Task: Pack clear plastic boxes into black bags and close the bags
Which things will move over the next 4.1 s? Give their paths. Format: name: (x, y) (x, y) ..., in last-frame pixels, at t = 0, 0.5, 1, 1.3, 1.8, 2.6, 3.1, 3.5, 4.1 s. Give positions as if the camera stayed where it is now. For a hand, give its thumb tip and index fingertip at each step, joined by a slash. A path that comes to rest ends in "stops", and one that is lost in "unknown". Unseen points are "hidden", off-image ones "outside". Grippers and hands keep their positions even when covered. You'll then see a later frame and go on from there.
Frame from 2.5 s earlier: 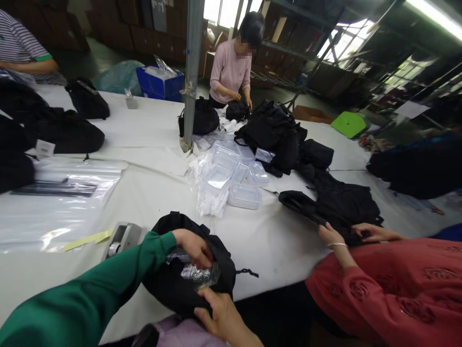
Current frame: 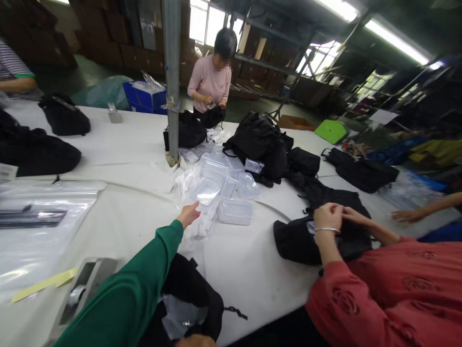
black insulated bag: hidden hidden hidden (150, 326) (141, 342) (175, 332) (180, 327) (187, 327) (186, 334)
clear plastic lidded box: (206, 191) (211, 188) (186, 194) (180, 288) (141, 325) (177, 334) (189, 333) (195, 321) (196, 318)
left hand: (203, 200)/(204, 204) (204, 196)/(204, 198) (166, 205)/(166, 199) (152, 275)/(160, 257) (110, 312)/(125, 287) (166, 318)/(166, 288) (160, 331)/(171, 309) (163, 341)/(162, 320) outside

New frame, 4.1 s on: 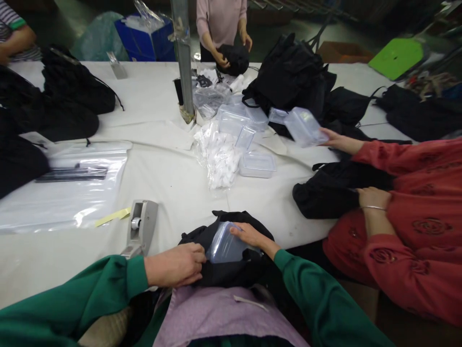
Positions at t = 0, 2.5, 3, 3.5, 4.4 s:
left hand: (201, 277)/(195, 279) (227, 199)/(229, 200) (193, 259)/(191, 262) (194, 266)/(186, 268) (206, 283)/(209, 258)

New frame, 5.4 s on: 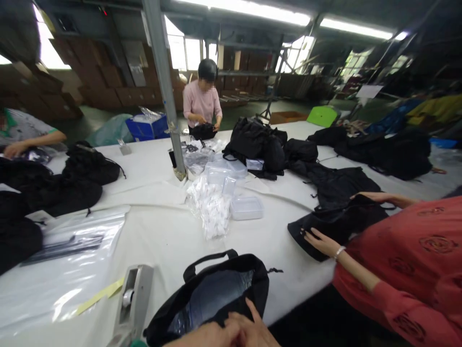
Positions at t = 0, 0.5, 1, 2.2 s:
black insulated bag: (209, 299) (218, 281) (216, 302) (215, 298)
right hand: (230, 335)/(225, 336) (225, 289)/(219, 295) (224, 304)/(216, 304) (219, 284)/(220, 280)

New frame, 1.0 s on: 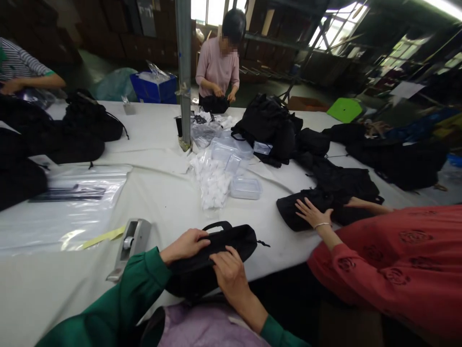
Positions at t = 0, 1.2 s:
right hand: (217, 261)/(209, 260) (215, 245)/(215, 242)

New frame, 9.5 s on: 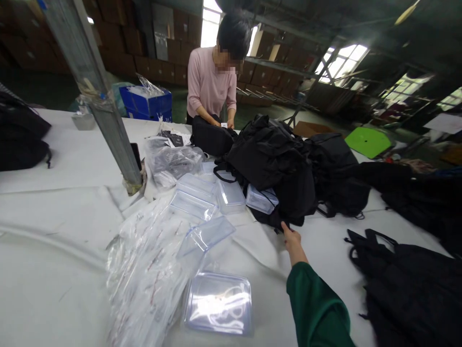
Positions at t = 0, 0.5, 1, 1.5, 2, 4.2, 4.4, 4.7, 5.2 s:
black insulated bag: (290, 200) (289, 204) (322, 330) hidden hidden hidden hidden hidden hidden
right hand: (283, 222)/(284, 225) (328, 176)/(331, 184) unknown

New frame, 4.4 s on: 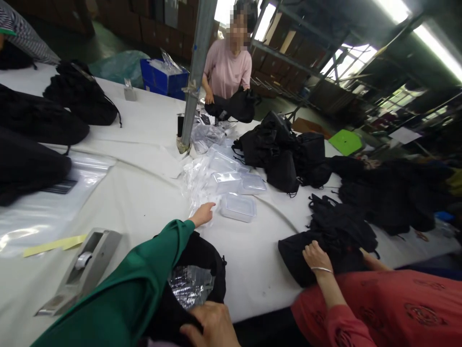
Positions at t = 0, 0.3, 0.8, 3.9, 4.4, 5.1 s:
black insulated bag: (186, 287) (192, 283) (188, 280) hidden hidden (177, 306)
clear plastic lidded box: (238, 207) (238, 207) (238, 207) (242, 211) (243, 226) (206, 256)
left hand: (218, 212)/(217, 206) (205, 210)/(203, 207) (211, 207)/(208, 205) (241, 208)/(239, 201) (238, 229)/(248, 218) (193, 254)/(201, 245)
right hand: (182, 328)/(190, 326) (185, 330)/(193, 322) (185, 321)/(192, 315) unknown

